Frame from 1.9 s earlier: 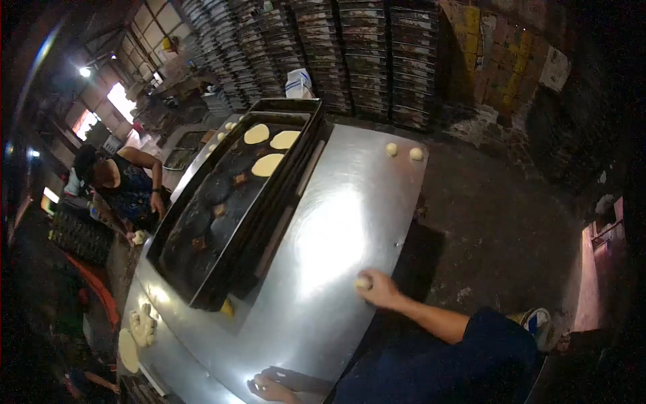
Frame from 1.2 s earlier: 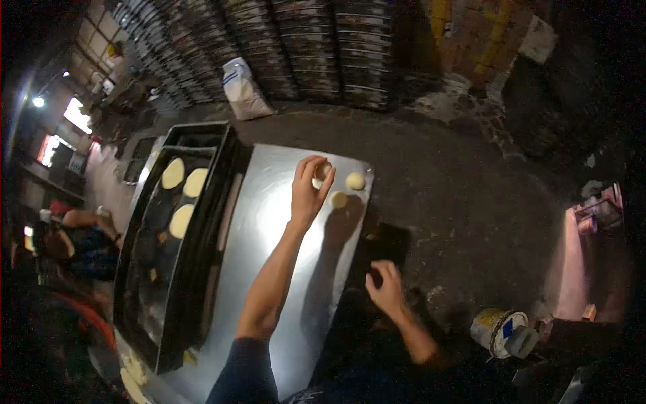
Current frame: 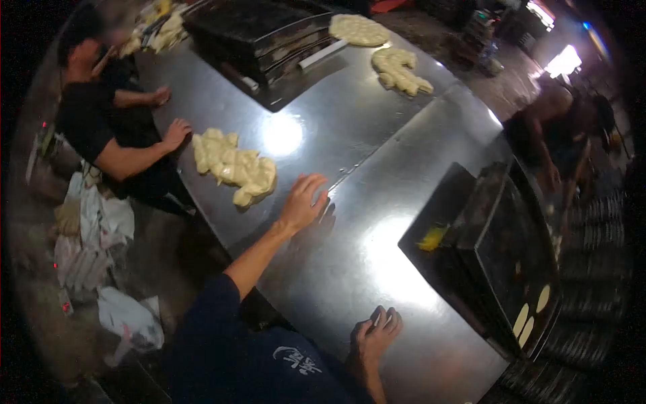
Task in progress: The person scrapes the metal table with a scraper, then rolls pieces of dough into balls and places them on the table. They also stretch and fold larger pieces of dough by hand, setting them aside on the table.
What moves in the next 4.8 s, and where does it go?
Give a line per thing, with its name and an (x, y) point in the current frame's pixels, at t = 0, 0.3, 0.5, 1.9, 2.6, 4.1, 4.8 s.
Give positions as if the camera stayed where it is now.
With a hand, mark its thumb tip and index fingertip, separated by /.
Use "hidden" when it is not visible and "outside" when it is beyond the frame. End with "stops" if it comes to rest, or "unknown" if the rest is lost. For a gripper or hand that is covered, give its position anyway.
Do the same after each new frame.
dough ball: hidden (244, 197) (252, 191) hidden hidden hidden (449, 342)
left hand: (323, 194)/(321, 182) (254, 199)/(243, 186) (260, 198)/(253, 188) (344, 316)/(343, 310) (350, 276)/(349, 270) (336, 246)/(331, 242) (454, 354)/(459, 342)
right hand: (372, 320)/(383, 308) (372, 322)/(383, 309) (372, 321)/(382, 310) (366, 349)/(373, 349) (392, 348)/(394, 349) (402, 361)/(403, 364) outside

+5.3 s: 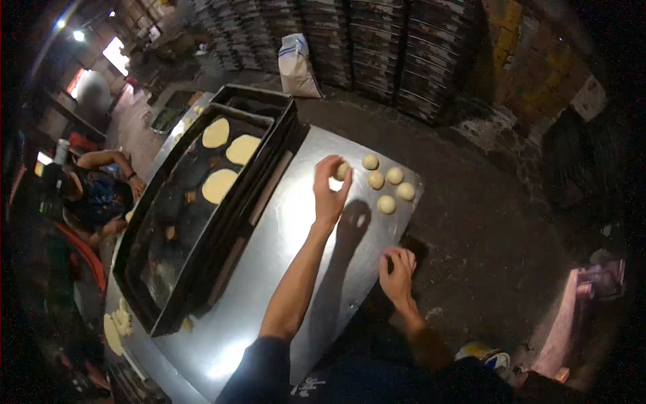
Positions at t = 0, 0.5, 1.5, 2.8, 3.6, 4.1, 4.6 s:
dough ball: (342, 171) (347, 185) stops
dough ball: hidden hidden (204, 403) (303, 301) (307, 307) (309, 311) hidden
dough ball: hidden hidden outside outside outside outside (213, 403)
left hand: (350, 179)/(336, 162) (283, 341)/(267, 330) outside (241, 395)/(241, 396) (246, 388)/(246, 389) (226, 389)/(225, 390) (225, 385)/(225, 386)
right hand: (383, 258)/(388, 250) (306, 292)/(301, 279) outside (288, 321)/(291, 311) (282, 345)/(285, 340) (284, 329)/(289, 325) (275, 333)/(277, 330)

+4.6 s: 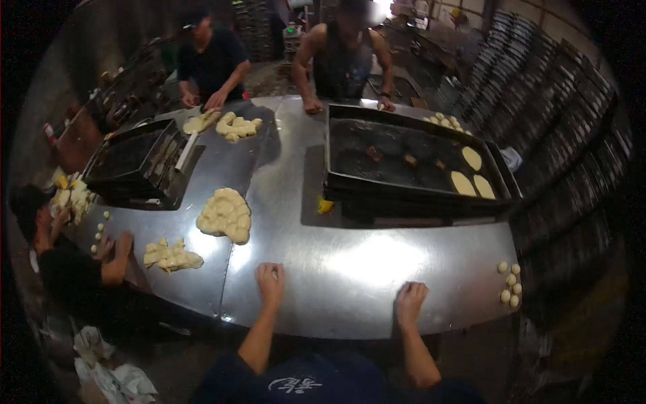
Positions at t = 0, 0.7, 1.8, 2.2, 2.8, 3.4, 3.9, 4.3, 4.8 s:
dough ball: (274, 274) hidden (395, 244) (505, 249) stops
dough ball: hidden hidden hidden hidden hidden hidden (254, 268) (306, 306) (299, 296)
dough ball: hidden hidden hidden hidden hidden hidden (284, 264) (405, 301) hidden
left hand: (284, 273)/(281, 274) (285, 263)/(280, 263) (407, 247)/(400, 237) (513, 254)/(514, 243) (303, 270)/(291, 260) (227, 222)/(228, 226) (253, 260)/(250, 266) (301, 306)/(298, 304) (329, 306)/(324, 303)
right hand: (404, 291)/(406, 290) (405, 291)/(408, 293) (525, 258)/(532, 257) (482, 314)/(485, 312) (417, 278)/(417, 270) (240, 236)/(242, 222) (290, 269)/(283, 259) (404, 301)/(406, 294) (385, 320)/(389, 314)

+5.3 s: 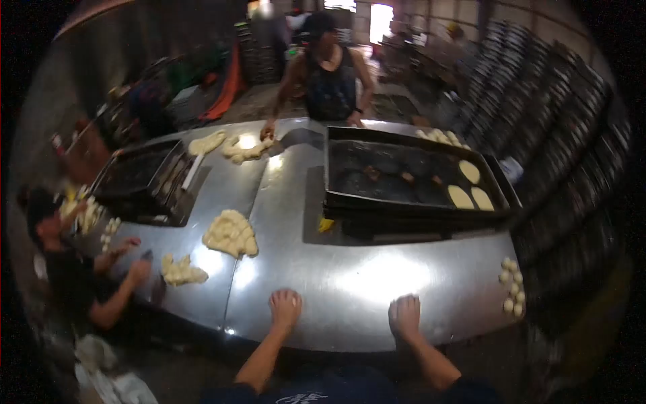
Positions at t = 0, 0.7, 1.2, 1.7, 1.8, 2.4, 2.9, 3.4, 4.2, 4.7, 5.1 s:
dough ball: (293, 300) hidden hidden (403, 248) (463, 238) (503, 250) stops
dough ball: hidden hidden hidden hidden (423, 311) (524, 280) (513, 252) stops
left hand: (307, 296)/(303, 295) (293, 296)/(287, 295) (285, 280)/(280, 281) (408, 249)/(404, 236) (467, 241)/(468, 229) (466, 294)/(468, 278) (279, 296)/(263, 287) (232, 233)/(230, 236) (284, 321)/(268, 317) (345, 313)/(339, 312) (327, 306)/(321, 305)
right hand: (392, 303)/(394, 305) (385, 316)/(387, 317) (406, 300)/(408, 301) (412, 302)/(420, 298) (420, 311)/(426, 305) (520, 282)/(526, 279) (433, 268)/(435, 260) (267, 270)/(268, 261) (369, 300)/(378, 294) (379, 318)/(383, 315) (383, 308)/(387, 307)

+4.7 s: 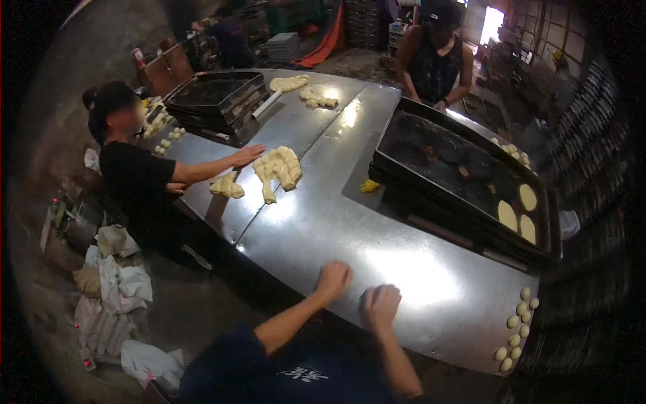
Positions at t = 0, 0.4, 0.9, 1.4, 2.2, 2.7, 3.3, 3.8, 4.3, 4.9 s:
dough ball: hidden hidden hidden hidden (297, 225) (530, 267) (526, 275) (523, 280) stops
dough ball: hidden hidden hidden hidden hidden (429, 319) (545, 289) (535, 285) stops
dough ball: hidden hidden hidden hidden hidden hidden hidden (268, 193) (275, 221) (282, 255)
left hand: (349, 274)/(344, 272) (336, 261)/(332, 258) (326, 265)/(323, 261) (316, 233)/(313, 231) (307, 224)/(301, 213) (532, 273)/(537, 265) (428, 309)/(439, 291) (284, 205)/(272, 196) (278, 224)/(272, 224) (284, 259)/(278, 259)
right hand: (376, 293)/(381, 293) (384, 287)/(389, 287) (380, 288)/(384, 291) (386, 292)/(388, 293) (405, 297)/(409, 301) (429, 320)/(436, 314) (542, 290)/(548, 286) (398, 273)/(399, 268) (284, 200)/(284, 187) (314, 217)/(319, 212)

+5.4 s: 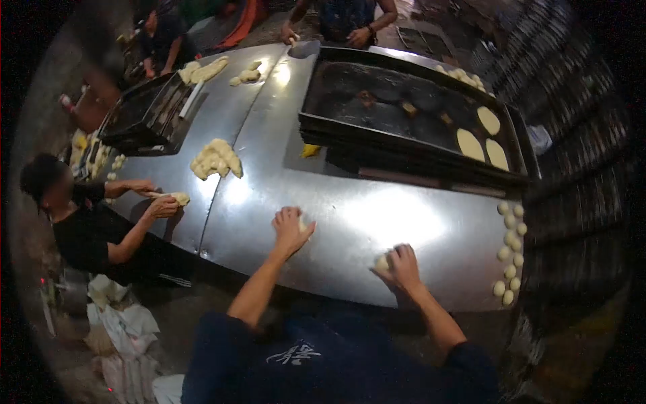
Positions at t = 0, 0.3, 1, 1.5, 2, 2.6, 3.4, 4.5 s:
large scored dough slab: (216, 160) (216, 160) (216, 160) (216, 160) (216, 160) (216, 160) (216, 160) (193, 155)
dough ball: (301, 223) (306, 260) hidden hidden (255, 212) (477, 192) hidden hidden
dough ball: (383, 264) (361, 268) hidden hidden (375, 261) hidden hidden hidden
left hand: (313, 227)/(301, 217) (315, 253)/(308, 248) (285, 208)/(281, 206) (274, 212)/(270, 212) (260, 211)/(257, 201) (493, 203)/(500, 190) (324, 237)/(319, 213) (237, 169)/(243, 165)
right hand: (374, 267)/(387, 254) (353, 263)/(361, 256) (349, 226)/(356, 228) (351, 238)/(354, 242) (380, 253)/(381, 257) (401, 254)/(407, 252) (475, 222)/(489, 220) (256, 177)/(257, 171)

